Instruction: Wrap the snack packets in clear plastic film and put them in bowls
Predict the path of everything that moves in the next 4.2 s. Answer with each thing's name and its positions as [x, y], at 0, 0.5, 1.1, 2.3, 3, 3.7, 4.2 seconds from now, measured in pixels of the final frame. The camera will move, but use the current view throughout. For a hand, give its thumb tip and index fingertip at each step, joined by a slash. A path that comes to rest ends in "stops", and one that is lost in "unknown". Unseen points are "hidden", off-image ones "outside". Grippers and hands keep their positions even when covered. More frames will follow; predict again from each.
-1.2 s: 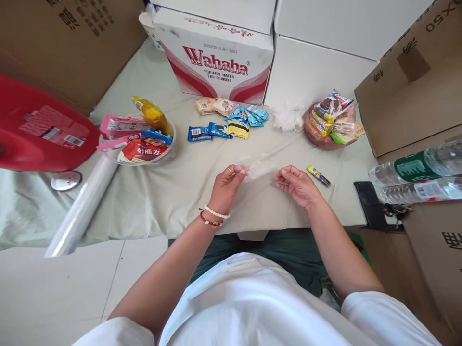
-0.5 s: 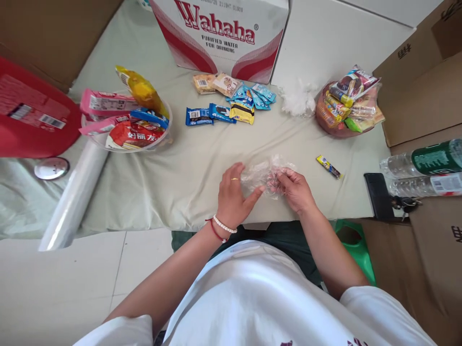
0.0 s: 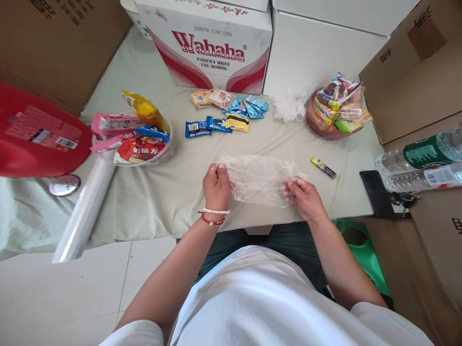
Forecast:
clear plastic film sheet: [258, 181] [249, 181] [248, 175] [253, 180] [259, 177] [250, 176] [240, 178]
left hand: [222, 163]/[225, 174] [217, 163]/[224, 175] [215, 158]/[202, 151] [218, 189]/[225, 177] [243, 177]/[253, 168] [238, 180]/[230, 160] [228, 183]/[221, 162]
right hand: [285, 181]/[283, 185] [274, 191]/[272, 183] [268, 144]/[276, 146] [237, 194]/[231, 191] [246, 204]/[229, 200] [284, 189]/[277, 182] [276, 173]/[272, 163]

